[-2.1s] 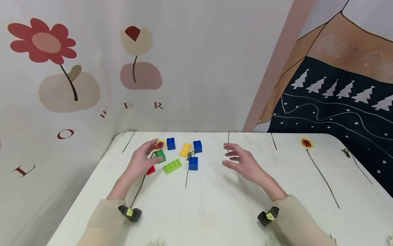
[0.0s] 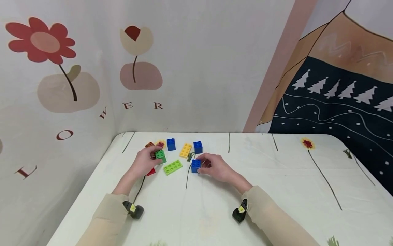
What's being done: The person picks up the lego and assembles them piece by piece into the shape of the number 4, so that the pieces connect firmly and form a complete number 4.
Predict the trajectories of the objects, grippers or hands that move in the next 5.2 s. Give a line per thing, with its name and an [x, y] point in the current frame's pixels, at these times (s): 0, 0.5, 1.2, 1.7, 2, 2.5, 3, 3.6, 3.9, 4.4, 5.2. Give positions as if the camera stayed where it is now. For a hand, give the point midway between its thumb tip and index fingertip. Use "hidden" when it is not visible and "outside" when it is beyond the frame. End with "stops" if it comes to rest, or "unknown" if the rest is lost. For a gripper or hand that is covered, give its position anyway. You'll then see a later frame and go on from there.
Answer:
dark blue square brick: [196, 166] [207, 168] [222, 171] [224, 172] [224, 172] [224, 172] [223, 174] stops
green square brick: [160, 156] [161, 155] [173, 154] [184, 155] [195, 155] [211, 160] [220, 164] [224, 165] stops
left hand: [156, 154] [157, 153] [169, 153] [181, 154] [192, 154] [208, 160] [218, 163] [221, 165] [222, 166] [222, 166] [204, 157]
right hand: [192, 166] [202, 168] [218, 171] [221, 172] stops

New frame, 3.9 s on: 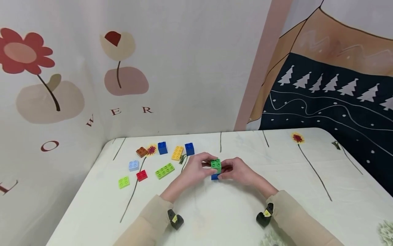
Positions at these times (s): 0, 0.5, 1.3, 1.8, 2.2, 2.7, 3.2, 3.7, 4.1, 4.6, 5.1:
long lime green plate: [165, 171] [165, 171] [165, 171] [165, 171] [165, 171] [165, 170] [165, 169] [169, 165] [173, 162] [183, 161] [198, 160]
left hand: [213, 166] [212, 167] [195, 158] [172, 154] [162, 163] [161, 168] [161, 170] [166, 165] [171, 163] [181, 162] [196, 161]

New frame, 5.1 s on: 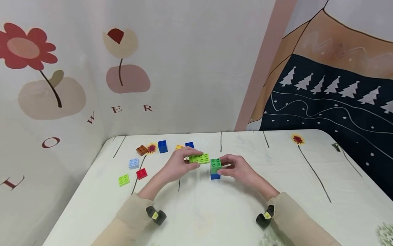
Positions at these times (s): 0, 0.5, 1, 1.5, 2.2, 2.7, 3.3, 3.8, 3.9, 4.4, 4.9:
long lime green plate: [199, 159] [208, 161] [212, 161] stops
left hand: [196, 160] [205, 161] [209, 162] [209, 162] [208, 162] [208, 163] [204, 160] [185, 155] [180, 153] [173, 151] [174, 151]

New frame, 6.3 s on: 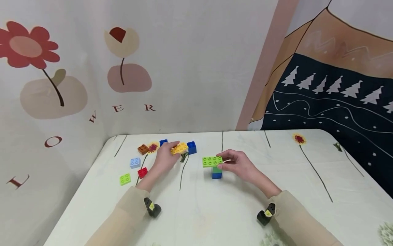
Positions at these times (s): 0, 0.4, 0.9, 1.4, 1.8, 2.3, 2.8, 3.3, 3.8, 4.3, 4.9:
long yellow plate: [179, 148] [182, 150] [193, 154] [201, 158] stops
left hand: [174, 148] [177, 150] [190, 154] [197, 159] [198, 160] [200, 159] [200, 160] [201, 160] [201, 161] [199, 160] [184, 163]

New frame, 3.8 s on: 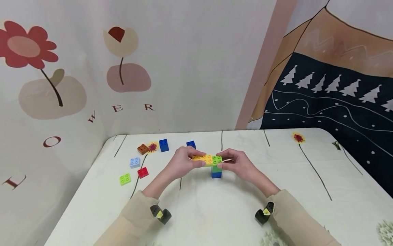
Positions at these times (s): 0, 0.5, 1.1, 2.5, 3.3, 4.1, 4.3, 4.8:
small red square plate: [143, 173] [143, 173] [143, 173] [143, 172] [149, 171] [177, 171] [183, 169] [192, 166]
left hand: [200, 160] [199, 160] [184, 162] [138, 172] [146, 173] [174, 172] [180, 169] [188, 164]

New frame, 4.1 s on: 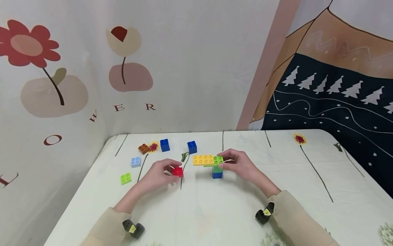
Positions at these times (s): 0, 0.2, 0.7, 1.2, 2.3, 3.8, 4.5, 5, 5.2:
small red square plate: [177, 172] [184, 170] [193, 166] [198, 167] stops
left hand: [175, 172] [181, 169] [189, 164] [194, 161] [197, 156] [198, 157] [198, 157] [190, 160] [180, 161]

